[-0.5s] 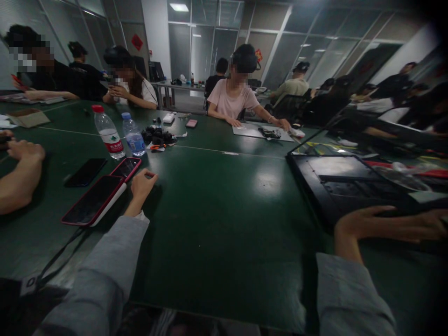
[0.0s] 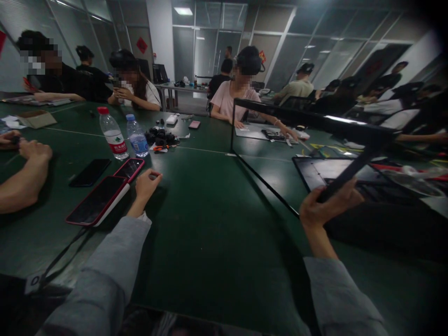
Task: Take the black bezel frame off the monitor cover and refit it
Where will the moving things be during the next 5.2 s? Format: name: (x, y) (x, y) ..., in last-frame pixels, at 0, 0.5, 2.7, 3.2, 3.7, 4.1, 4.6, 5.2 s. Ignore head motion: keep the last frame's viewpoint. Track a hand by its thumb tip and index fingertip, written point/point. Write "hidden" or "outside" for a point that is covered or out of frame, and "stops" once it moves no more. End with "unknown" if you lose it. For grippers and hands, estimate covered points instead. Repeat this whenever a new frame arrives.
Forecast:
black bezel frame: (298, 154) (233, 164) (226, 156) (225, 137) (230, 148) (226, 171) (225, 172) (225, 174)
black monitor back cover: (364, 198) (364, 198) (364, 198) (280, 184) (226, 176) stops
left hand: (161, 175)/(159, 176) (165, 173)/(164, 168) (178, 182)/(173, 180) (174, 176)/(169, 174) (177, 180)/(171, 177) (184, 189)/(179, 184) (184, 196)/(179, 190) (173, 178)/(171, 174)
right hand: (317, 189)/(350, 178) (291, 182)/(301, 171) unknown

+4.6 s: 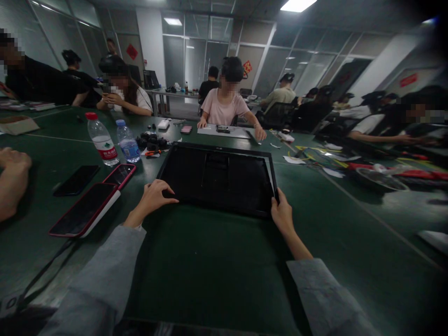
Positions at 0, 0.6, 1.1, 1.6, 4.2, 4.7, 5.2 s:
black bezel frame: (217, 175) (217, 178) (217, 175) (218, 180) hidden (273, 156) (220, 164)
black monitor back cover: (216, 177) (216, 177) (218, 176) (218, 182) (344, 196) stops
left hand: (177, 201)/(172, 195) (165, 183)/(163, 180) (166, 181)/(164, 179) (162, 180)/(160, 177) (147, 185)/(147, 185) (157, 181)/(153, 178) (155, 178)/(157, 177)

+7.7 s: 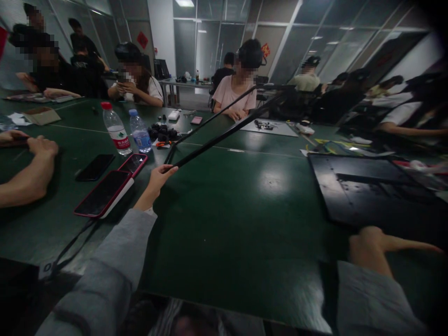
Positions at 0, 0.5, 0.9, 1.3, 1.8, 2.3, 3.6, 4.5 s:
black bezel frame: (227, 126) (228, 124) (236, 132) (230, 164) (229, 166) (228, 166) (227, 171) (227, 177)
black monitor back cover: (374, 191) (297, 179) (260, 174) (229, 169) (229, 169) (229, 169) (228, 173) (228, 178)
left hand: (179, 168)/(174, 167) (178, 167)/(172, 167) (181, 171)/(175, 169) (190, 181)/(185, 177) (193, 190)/(189, 186) (175, 173)/(172, 167) (172, 169)/(170, 171) (169, 169)/(168, 170)

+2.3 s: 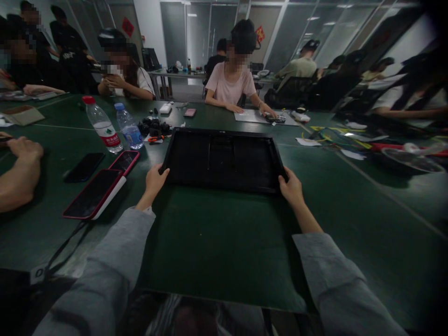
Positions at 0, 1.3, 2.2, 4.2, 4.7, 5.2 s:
black bezel frame: (222, 159) (221, 164) (222, 170) hidden hidden (224, 149)
black monitor back cover: (222, 161) (222, 166) (221, 171) (356, 173) stops
left hand: (168, 168)/(165, 163) (165, 165)/(163, 167) (162, 165)/(161, 166) (154, 170)/(152, 170) (155, 161)/(155, 164) (158, 159)/(159, 161)

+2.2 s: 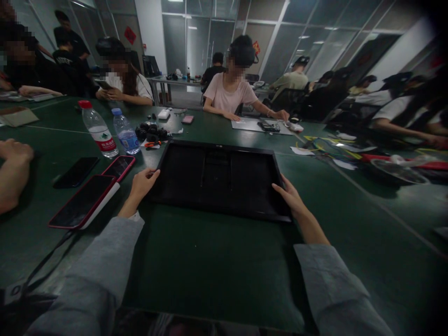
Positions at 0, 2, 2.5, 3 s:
black bezel frame: (218, 177) hidden hidden (221, 157)
black monitor back cover: (218, 179) (349, 186) stops
left hand: (157, 172)/(157, 172) (149, 176)/(147, 176) (151, 167)/(151, 169) (154, 165)/(155, 167)

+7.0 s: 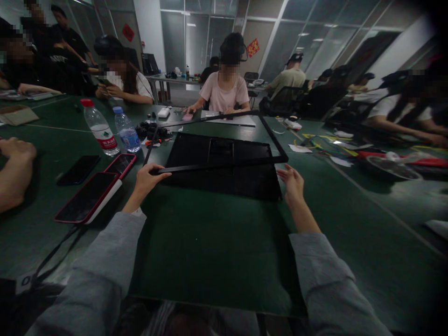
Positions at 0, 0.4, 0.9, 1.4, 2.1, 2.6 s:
black bezel frame: (217, 143) (221, 158) (221, 160) (221, 161) (221, 161) (214, 164)
left hand: (170, 173)/(163, 169) (183, 182)/(180, 176) (183, 185)/(182, 179) (183, 185)/(181, 180) (172, 172)/(169, 164) (161, 169)/(158, 167)
right hand: (291, 165)/(282, 164) (276, 175)/(278, 166) (276, 180)/(277, 170) (275, 181)/(277, 171) (274, 183)/(277, 173) (267, 177)/(270, 173)

